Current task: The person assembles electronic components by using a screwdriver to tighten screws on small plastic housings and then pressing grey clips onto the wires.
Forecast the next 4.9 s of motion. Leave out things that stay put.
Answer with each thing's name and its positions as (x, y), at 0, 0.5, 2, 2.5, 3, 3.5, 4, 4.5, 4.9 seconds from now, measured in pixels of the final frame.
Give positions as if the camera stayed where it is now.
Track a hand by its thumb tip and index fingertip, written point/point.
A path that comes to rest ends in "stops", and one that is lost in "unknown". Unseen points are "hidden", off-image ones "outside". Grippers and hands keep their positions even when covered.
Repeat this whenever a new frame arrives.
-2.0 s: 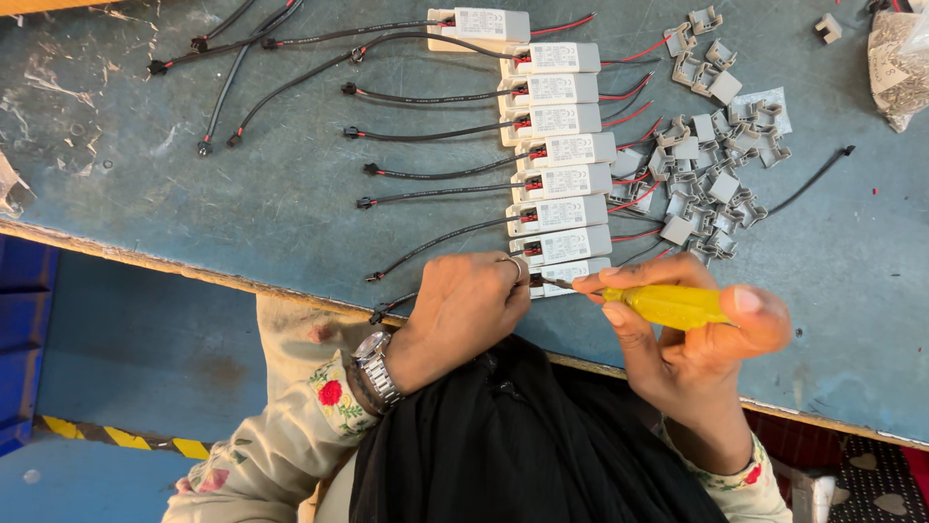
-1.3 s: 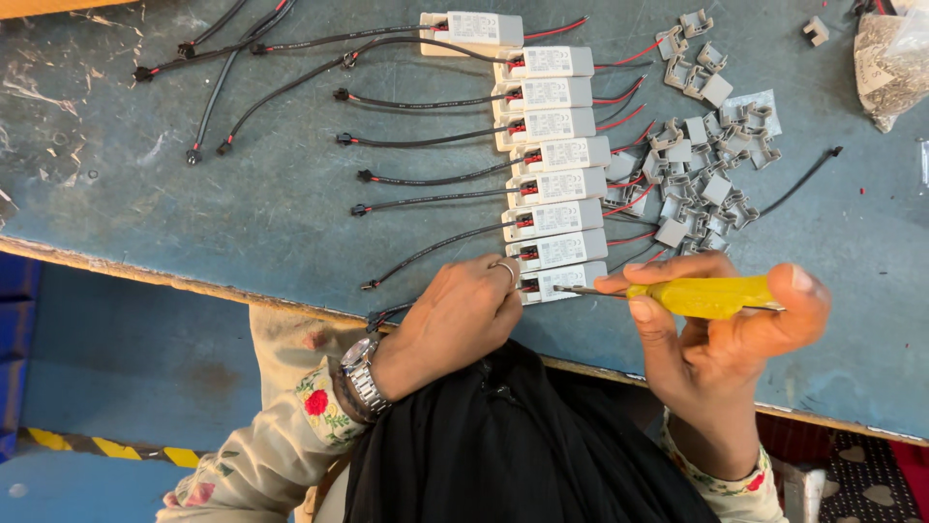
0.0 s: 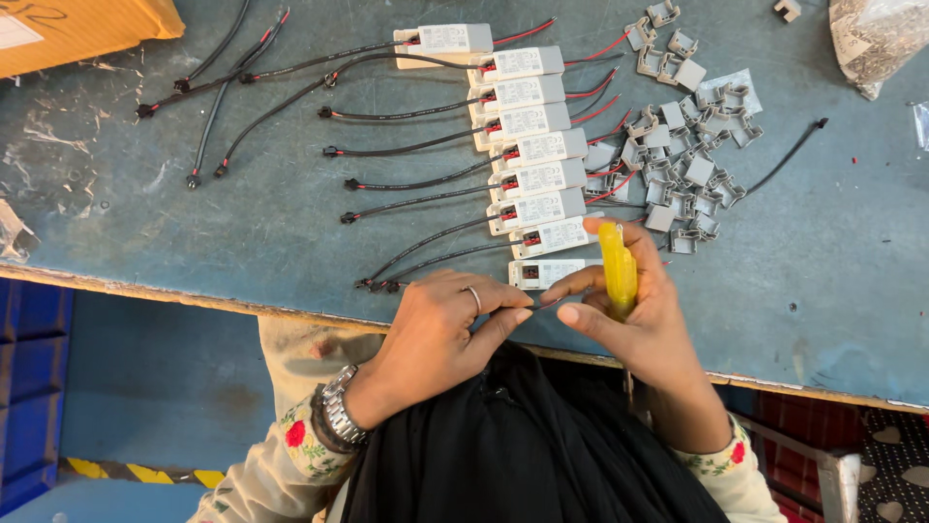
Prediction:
yellow-handled screwdriver: (623, 295) (708, 279) (691, 291) (730, 292) (684, 273) (670, 274) (654, 276) (643, 290) (637, 289)
black cable with connector: (464, 291) (455, 293) (436, 278) (422, 277) stops
left hand: (522, 318)/(519, 303) (510, 307)/(500, 307) (512, 277)/(500, 284) (511, 276)/(495, 286) (507, 278)/(493, 293) (507, 276)/(492, 295) (509, 276)/(495, 292) (513, 276)/(498, 287) (515, 280)/(502, 288)
right hand: (560, 309)/(591, 228) (619, 263)/(687, 203) (664, 296)/(785, 242) (673, 300)/(773, 238) (637, 290)/(766, 245) (618, 280)/(736, 245) (606, 277)/(699, 257) (594, 294)/(663, 258) (589, 292)/(675, 264)

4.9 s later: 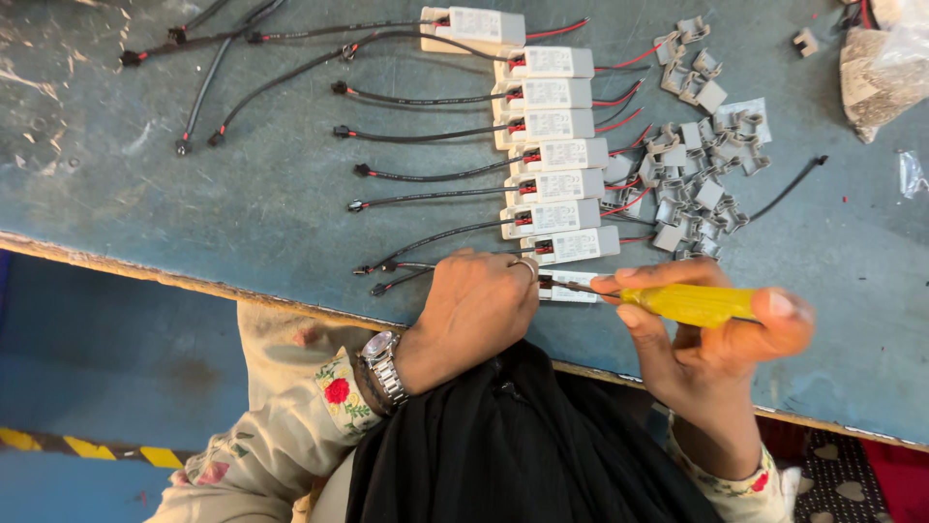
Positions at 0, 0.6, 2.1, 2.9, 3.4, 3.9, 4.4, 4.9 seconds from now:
yellow-handled screwdriver: (660, 301) (698, 298) (783, 290) (814, 300) stops
grey plastic clip: hidden hidden hidden (697, 122) (624, 205) (549, 289) stops
left hand: (531, 282)/(516, 289) (528, 284)/(516, 286) (538, 293)/(531, 277) (522, 320)/(521, 305) (526, 308)/(521, 295) (521, 306)/(517, 300) stops
right hand: (620, 302)/(727, 283) (655, 303)/(809, 279) (804, 324)/(825, 283) (669, 137)/(694, 101) (567, 310)/(554, 265) (545, 311)/(544, 268) (542, 318)/(544, 270) (545, 318)/(541, 278)

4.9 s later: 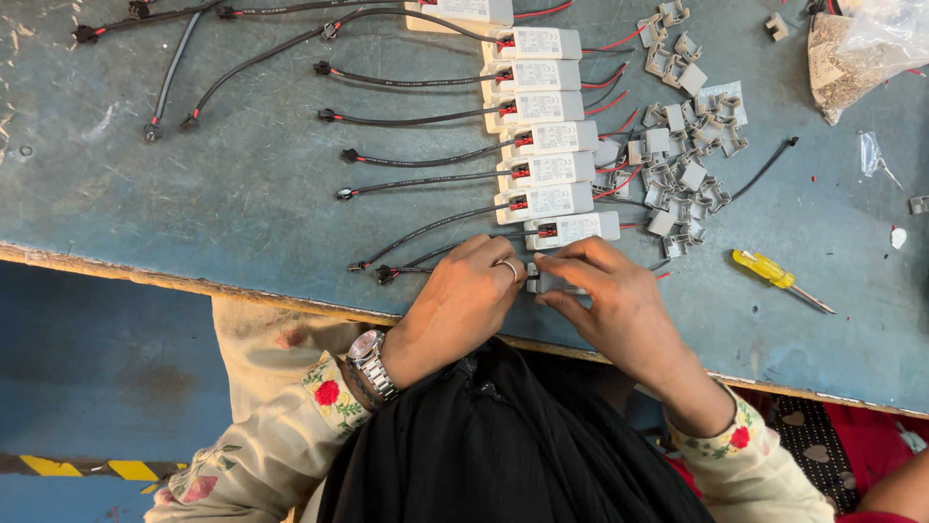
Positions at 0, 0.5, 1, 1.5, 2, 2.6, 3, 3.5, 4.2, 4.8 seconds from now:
black cable with connector: hidden hidden hidden hidden hidden hidden hidden (465, 296) (441, 290) (501, 284)
left hand: (519, 284)/(515, 283) (516, 283)/(513, 285) (507, 284)/(513, 281) (503, 288)/(511, 282) (504, 289)/(510, 282) (523, 286)/(512, 281) (543, 284)/(516, 285) (542, 293)/(509, 295) (547, 270)/(517, 272) (535, 260)/(529, 243)
right hand: (544, 303)/(541, 262) (543, 301)/(540, 266) (543, 300)/(541, 260) (542, 302)/(542, 260) (538, 303)/(544, 256) (538, 305)/(550, 268) (536, 301)/(544, 265) (549, 303)/(538, 267) (654, 268)/(677, 230) (656, 228)/(684, 207)

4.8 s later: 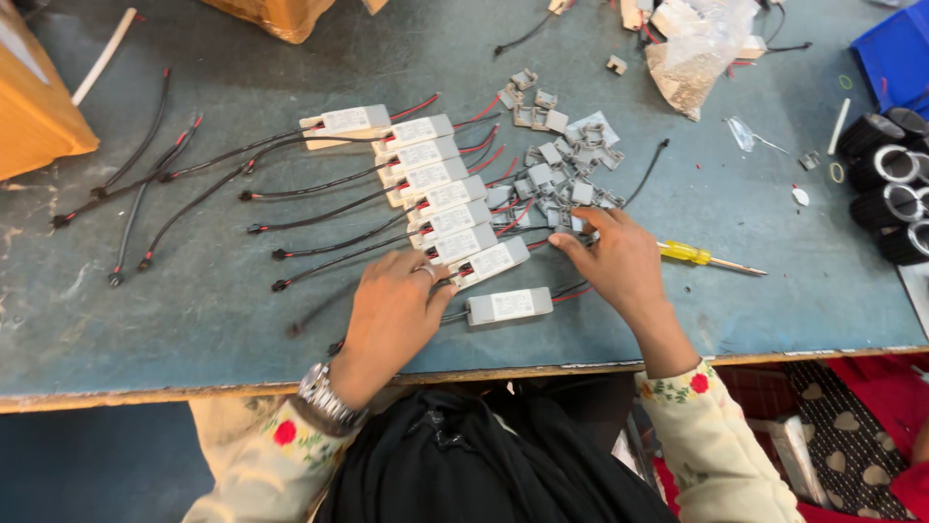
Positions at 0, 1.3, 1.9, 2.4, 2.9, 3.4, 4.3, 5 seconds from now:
grey plastic clip: (579, 224) (465, 273) (469, 274) (471, 274) (472, 275) (467, 271) hidden hidden
left hand: (452, 290)/(445, 279) (445, 285)/(440, 282) (445, 285)/(436, 287) (446, 285)/(445, 280) (445, 278)/(450, 277) (452, 276)/(450, 291) (467, 269)/(461, 290) (464, 272)/(455, 294)
right hand: (560, 240)/(577, 217) (470, 289)/(457, 259) (472, 291)/(461, 260) (475, 289)/(462, 262) (479, 290)/(467, 268) (470, 290)/(460, 262) (479, 271)/(467, 253) (476, 268)/(462, 251)

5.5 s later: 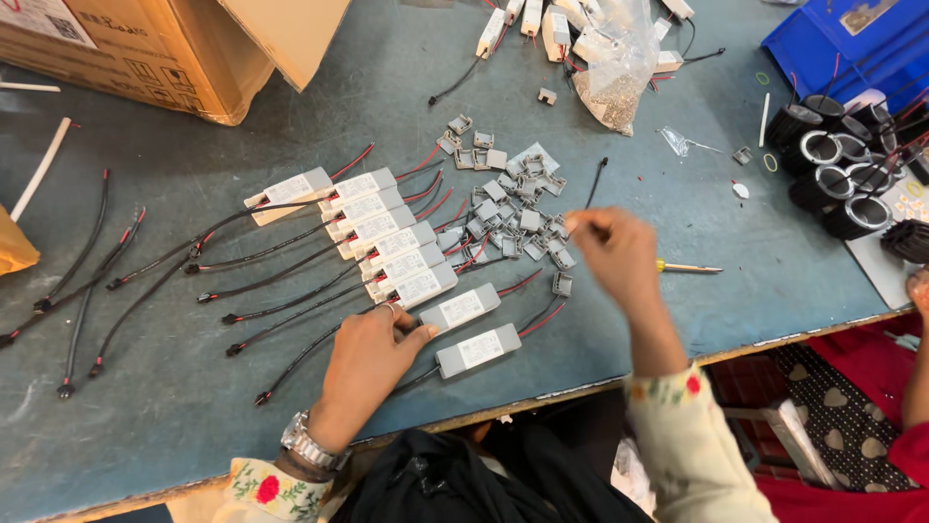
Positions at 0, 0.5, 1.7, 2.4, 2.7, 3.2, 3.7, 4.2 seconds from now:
white and grey LED driver: (460, 309) (459, 328) stops
white and grey LED driver: (421, 288) (427, 279) (448, 278) (445, 282) (443, 284) (444, 287) (438, 275) (442, 285)
grey plastic clip: hidden (577, 211) hidden (400, 291) (403, 292) (406, 293) stops
left hand: (429, 327)/(410, 331) (402, 303)/(395, 291) (396, 297)/(391, 299) (394, 298)/(392, 299) (392, 297)/(393, 303) (415, 298)/(401, 312) (406, 299)/(400, 309) (413, 299)/(397, 298)
right hand: (567, 231)/(565, 220) (578, 211)/(588, 204) (426, 294)/(406, 270) (419, 305)/(400, 275) (423, 307)/(402, 285) (413, 309)/(402, 290) (409, 308)/(398, 292) (470, 285)/(459, 258)

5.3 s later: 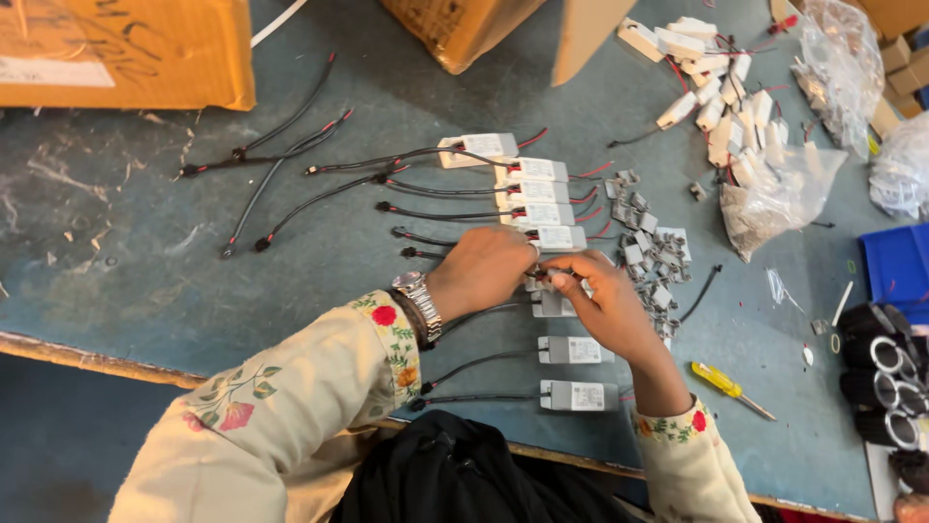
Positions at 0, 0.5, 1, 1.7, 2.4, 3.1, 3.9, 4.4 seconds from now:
grey plastic clip: hidden hidden hidden hidden hidden (655, 301) (560, 242) (544, 248)
left hand: (520, 276)/(517, 270) (517, 272)/(521, 264) (515, 268)/(521, 263) (530, 280)/(516, 289) (528, 282)/(512, 291) (516, 273)/(511, 259) (515, 257)/(517, 256) (516, 258)/(514, 255)
right hand: (558, 279)/(551, 265) (545, 287)/(542, 259) (542, 287)/(541, 259) (538, 290)/(536, 272) (532, 293)/(529, 270) (659, 311)/(649, 284) (555, 258)/(551, 229) (541, 267)/(533, 236)

